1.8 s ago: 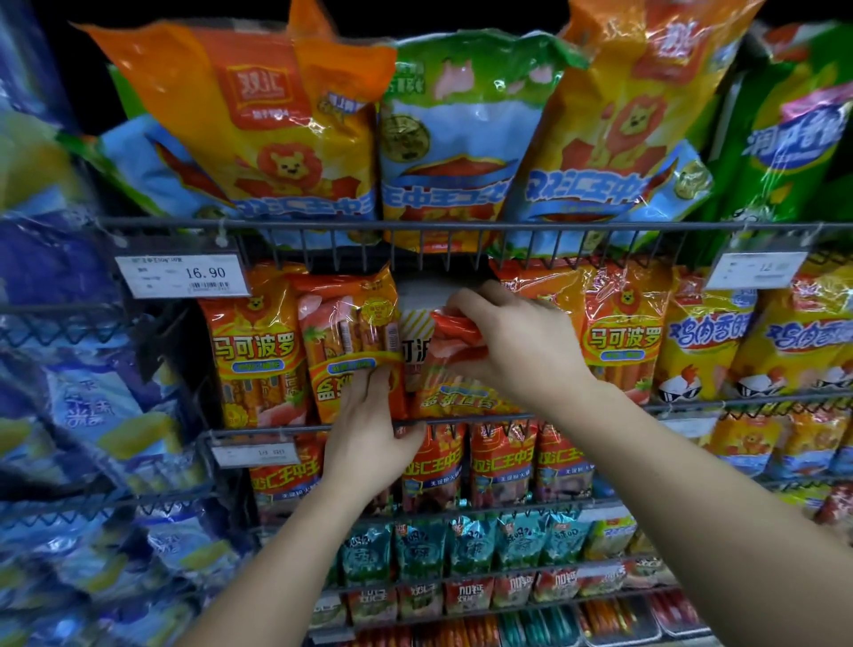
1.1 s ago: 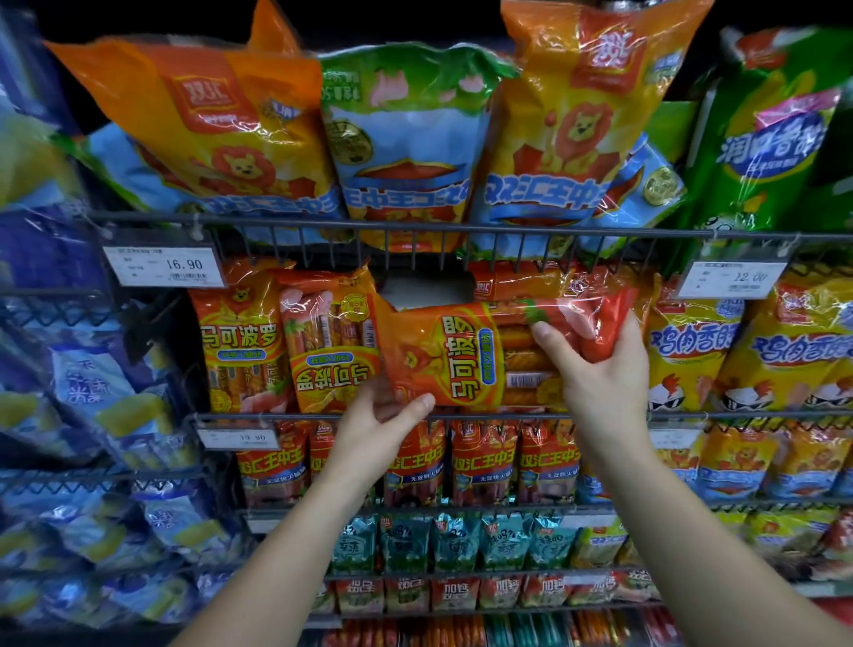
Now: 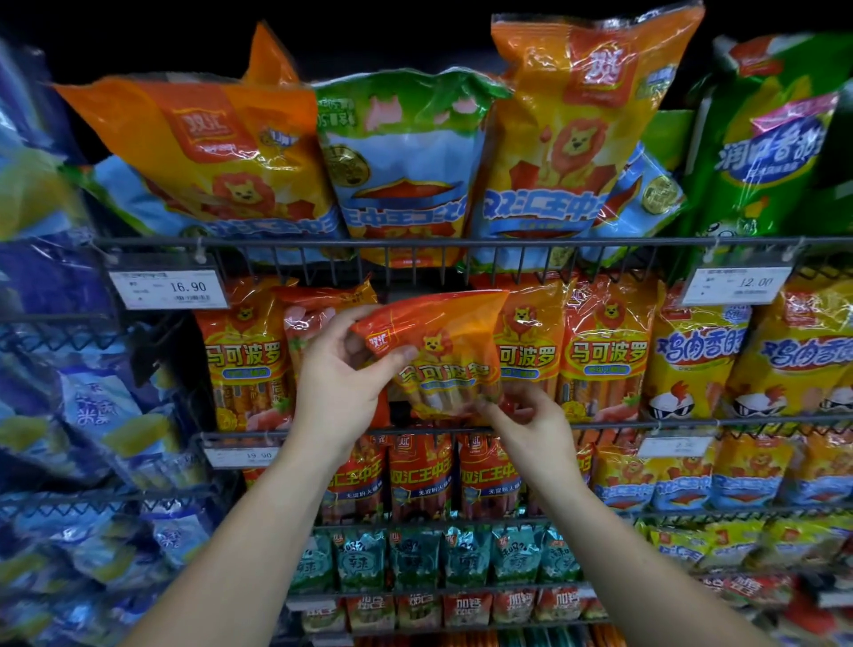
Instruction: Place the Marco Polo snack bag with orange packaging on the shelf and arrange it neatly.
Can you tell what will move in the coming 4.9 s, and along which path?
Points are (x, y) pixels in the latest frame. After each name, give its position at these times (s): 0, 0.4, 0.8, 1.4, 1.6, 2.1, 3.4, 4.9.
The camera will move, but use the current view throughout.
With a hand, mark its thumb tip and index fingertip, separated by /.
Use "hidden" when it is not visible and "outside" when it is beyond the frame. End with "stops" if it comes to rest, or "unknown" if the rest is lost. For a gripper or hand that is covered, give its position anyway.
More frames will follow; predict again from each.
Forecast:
orange Marco Polo sausage bag: (440, 355) (420, 355) (421, 347) (424, 345) (415, 346) (318, 332) stops
orange Marco Polo sausage bag: (320, 320) (320, 320) (320, 320) (320, 320) (320, 320) (288, 369) (283, 376) (289, 371)
left hand: (413, 350)/(389, 310) (399, 338)/(363, 311) (411, 326)/(390, 336) (414, 337)/(389, 348) (377, 372)/(368, 359) (304, 423)/(268, 368) (311, 433)/(276, 379) (236, 367)/(243, 351)
right hand: (481, 396)/(495, 387) (469, 396)/(475, 394) (461, 398)/(472, 417) (462, 396)/(481, 417) (442, 404)/(458, 395) (297, 333)/(287, 269) (310, 384)/(338, 305) (387, 402)/(407, 375)

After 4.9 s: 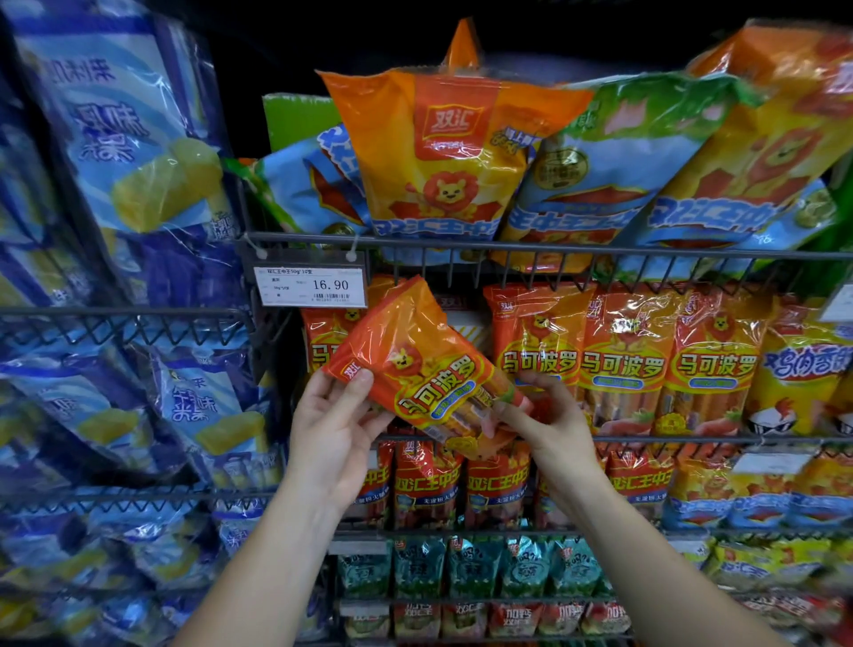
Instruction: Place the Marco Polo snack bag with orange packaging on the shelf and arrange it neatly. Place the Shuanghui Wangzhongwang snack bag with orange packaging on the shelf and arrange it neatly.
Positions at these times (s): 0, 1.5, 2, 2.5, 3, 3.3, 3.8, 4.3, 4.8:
orange Marco Polo sausage bag: (429, 374) (440, 356) stops
orange and blue Wangzhongwang bag: (313, 184) (313, 184) (313, 184) (313, 184) (340, 172) (350, 147) (338, 113) (317, 120) (311, 115)
orange and blue Wangzhongwang bag: (446, 167) (446, 167) (446, 167) (446, 167) (435, 147) (443, 145) (460, 120) (437, 121) (435, 118)
left hand: (374, 368)/(364, 351) (415, 307)/(386, 344) (415, 333)/(395, 355) (339, 164)/(319, 129) (382, 157)/(373, 154) (365, 127)/(348, 136) (285, 88)/(300, 112) (283, 108)/outside (386, 154)/(324, 34)
right hand: (501, 409)/(517, 381) (467, 370)/(479, 411) (467, 373)/(489, 396) (535, 192)/(554, 152) (448, 181)/(500, 53) (466, 148)/(518, 50) (485, 93)/outside (455, 67)/outside (449, 73)/(480, 1)

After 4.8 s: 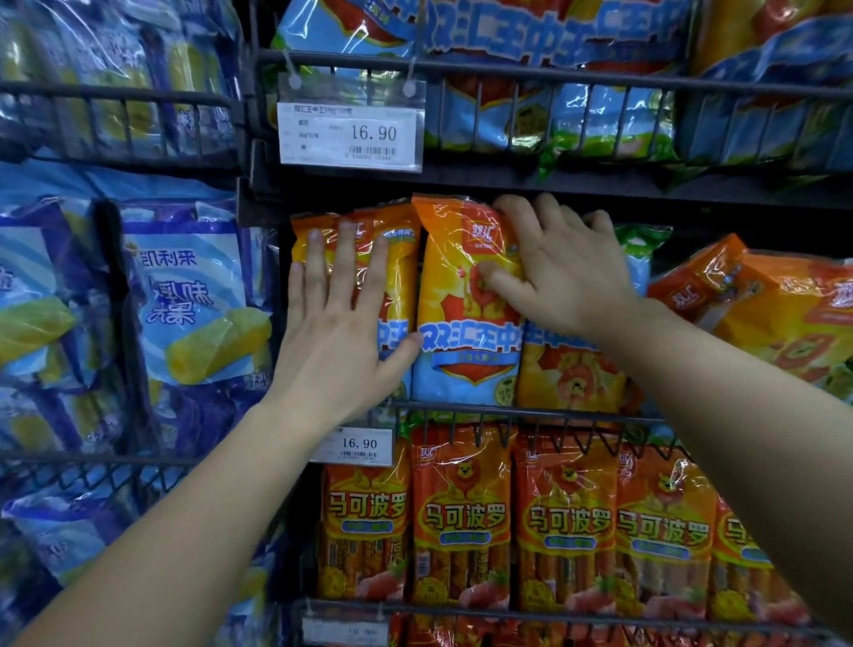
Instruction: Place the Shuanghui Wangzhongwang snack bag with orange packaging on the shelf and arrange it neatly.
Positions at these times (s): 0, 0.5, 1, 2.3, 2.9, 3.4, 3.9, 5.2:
orange and blue Wangzhongwang bag: (360, 300) (340, 290) (340, 301) stops
orange and blue Wangzhongwang bag: (469, 304) (480, 303) (514, 338) stops
orange and blue Wangzhongwang bag: (580, 350) (580, 350) (608, 333) (617, 334) (661, 290) (675, 226) (637, 275) (678, 285)
left hand: (423, 327)/(375, 233) (443, 334)/(418, 238) (468, 345)/(435, 250) (464, 268)/(461, 222) (467, 277)/(452, 225) (464, 324)/(477, 306) (479, 219)/(483, 220) (619, 167)/(598, 167)
right hand: (480, 262)/(504, 204) (486, 277)/(506, 190) (541, 305)/(581, 191) (558, 332)/(571, 258) (590, 293)/(604, 212) (671, 147)/(756, 115) (663, 290)/(662, 319) (657, 385)/(651, 367)

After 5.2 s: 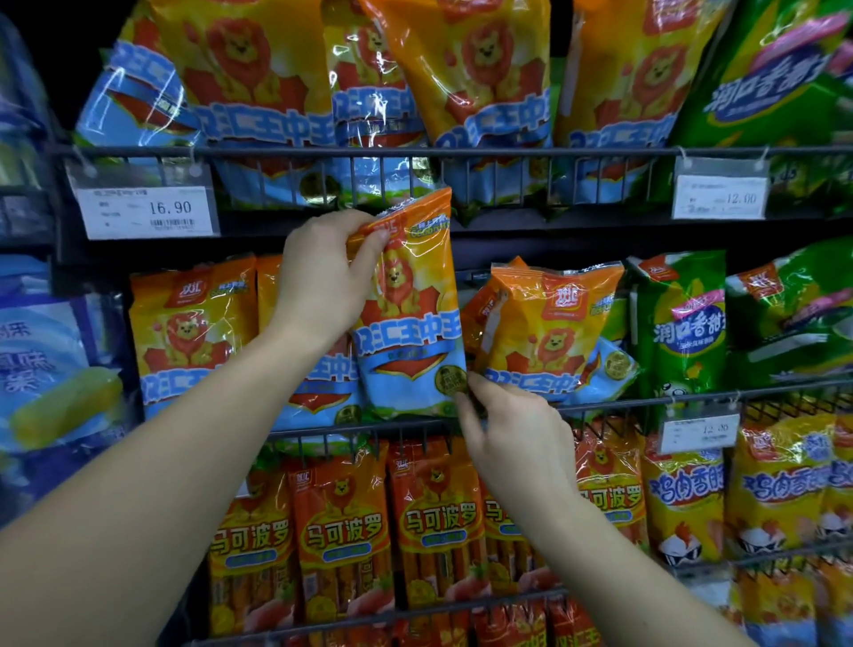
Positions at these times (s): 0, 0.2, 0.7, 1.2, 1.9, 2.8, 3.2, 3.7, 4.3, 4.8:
orange and blue Wangzhongwang bag: (407, 313) (404, 313) (416, 347) (420, 351) (431, 351) (393, 343) stops
orange and blue Wangzhongwang bag: (549, 334) (549, 334) (549, 334) (549, 334) (549, 334) (523, 342) (517, 333) (534, 337) stops
orange and blue Wangzhongwang bag: (602, 370) (602, 370) (602, 370) (602, 370) (607, 363) (569, 309) (598, 309) (596, 330) stops
left hand: (384, 220)/(381, 217) (389, 222)/(382, 218) (410, 273)/(393, 247) (399, 272)/(405, 250) (459, 302)/(453, 271) (518, 322)/(496, 311) (521, 286)/(447, 268) (524, 288)/(456, 233) (542, 314)/(531, 275) (575, 316)/(536, 262)
right hand: (455, 389)/(460, 374) (474, 422)/(476, 402) (423, 426)/(437, 369) (431, 448)/(437, 384) (593, 375)/(602, 357) (574, 310)/(580, 290) (618, 296)/(624, 280) (617, 326)/(640, 317) (638, 367)/(628, 328) (698, 388)/(687, 350)

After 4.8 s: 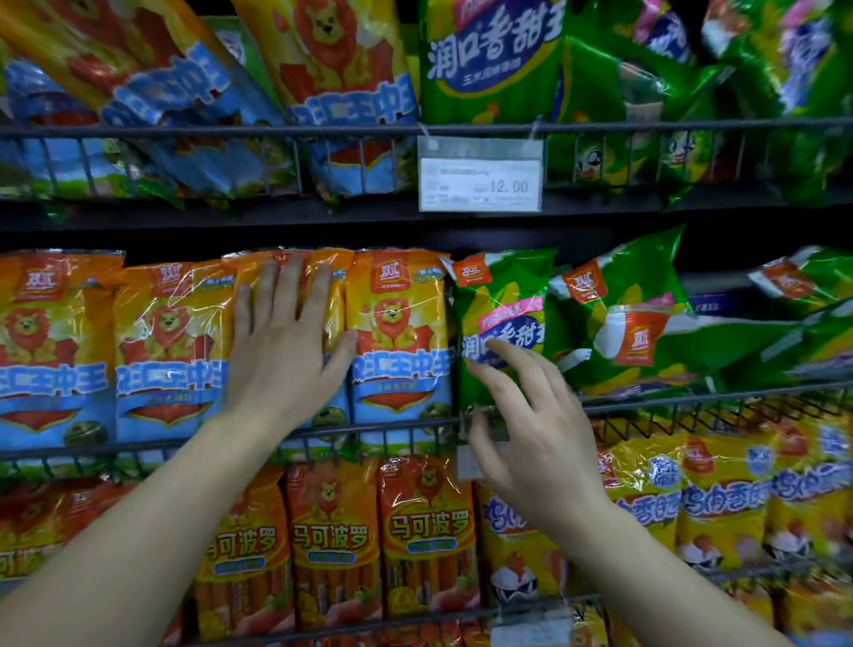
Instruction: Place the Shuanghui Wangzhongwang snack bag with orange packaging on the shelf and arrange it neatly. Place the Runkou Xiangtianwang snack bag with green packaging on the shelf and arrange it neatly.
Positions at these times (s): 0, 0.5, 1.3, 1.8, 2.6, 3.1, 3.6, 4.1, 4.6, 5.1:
green Runkou Xiangtianwang bag: (666, 354) (666, 354) (621, 330) (586, 316) (587, 315) (584, 312) (581, 315) (586, 314) (582, 312) (593, 297)
green Runkou Xiangtianwang bag: (620, 287) (620, 287) (620, 287) (688, 311) (697, 309) (682, 308) (672, 320) (713, 315) stops
left hand: (353, 323)/(317, 261) (518, 374)/(496, 302) (615, 334)/(562, 308) (590, 303)/(531, 253) (582, 283)/(525, 225) (582, 275)/(530, 219) (579, 271)/(529, 223) (579, 272)/(526, 221) (579, 268)/(526, 219) (605, 268)/(546, 245)
right hand: (480, 409)/(477, 364) (552, 432)/(555, 391) (688, 348)/(717, 348) (681, 326)/(734, 252) (712, 309)/(762, 249) (699, 308)/(739, 250) (706, 329)/(685, 341) (653, 315)/(667, 264) (609, 283)/(634, 255) (635, 234)/(642, 218)

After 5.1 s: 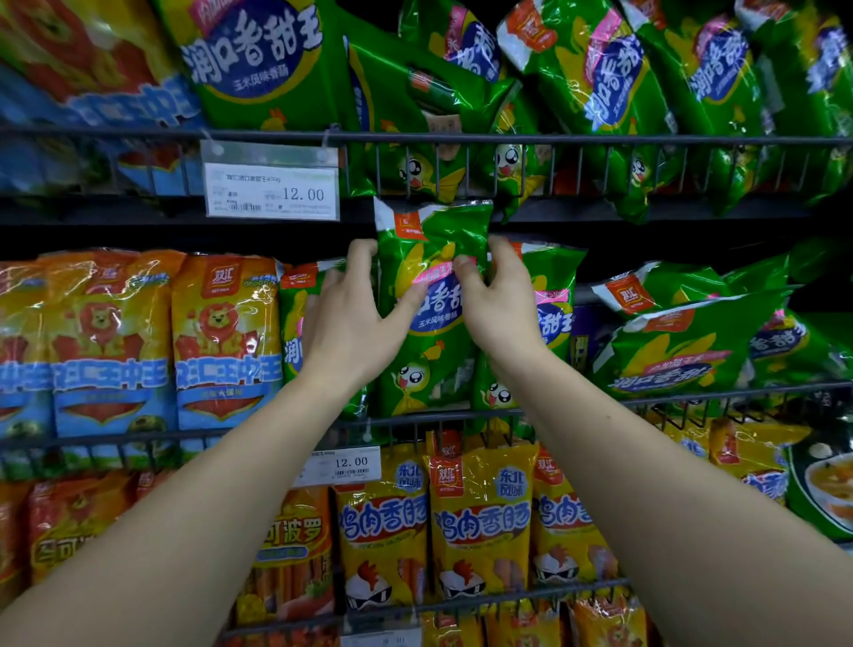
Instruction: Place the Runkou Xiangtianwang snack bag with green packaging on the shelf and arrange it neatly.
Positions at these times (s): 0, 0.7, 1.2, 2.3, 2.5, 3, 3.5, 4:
green Runkou Xiangtianwang bag: (429, 307) (421, 333) (424, 326) (417, 321) (420, 325) (422, 329) stops
green Runkou Xiangtianwang bag: (536, 327) (536, 327) (524, 324) (521, 308) (520, 313) (524, 323) (535, 325) (535, 325)
left hand: (425, 279)/(380, 253) (419, 320)/(367, 262) (433, 348)/(439, 291) (486, 354)/(453, 265) (484, 357)/(455, 267) (492, 349)/(459, 264) (521, 368)/(479, 292) (712, 362)/(652, 305)
right hand: (463, 245)/(486, 228) (446, 275)/(471, 274) (498, 336)/(507, 301) (482, 366)/(522, 279) (481, 373)/(520, 289) (481, 379)/(526, 296) (555, 436)/(556, 395) (788, 340)/(796, 320)

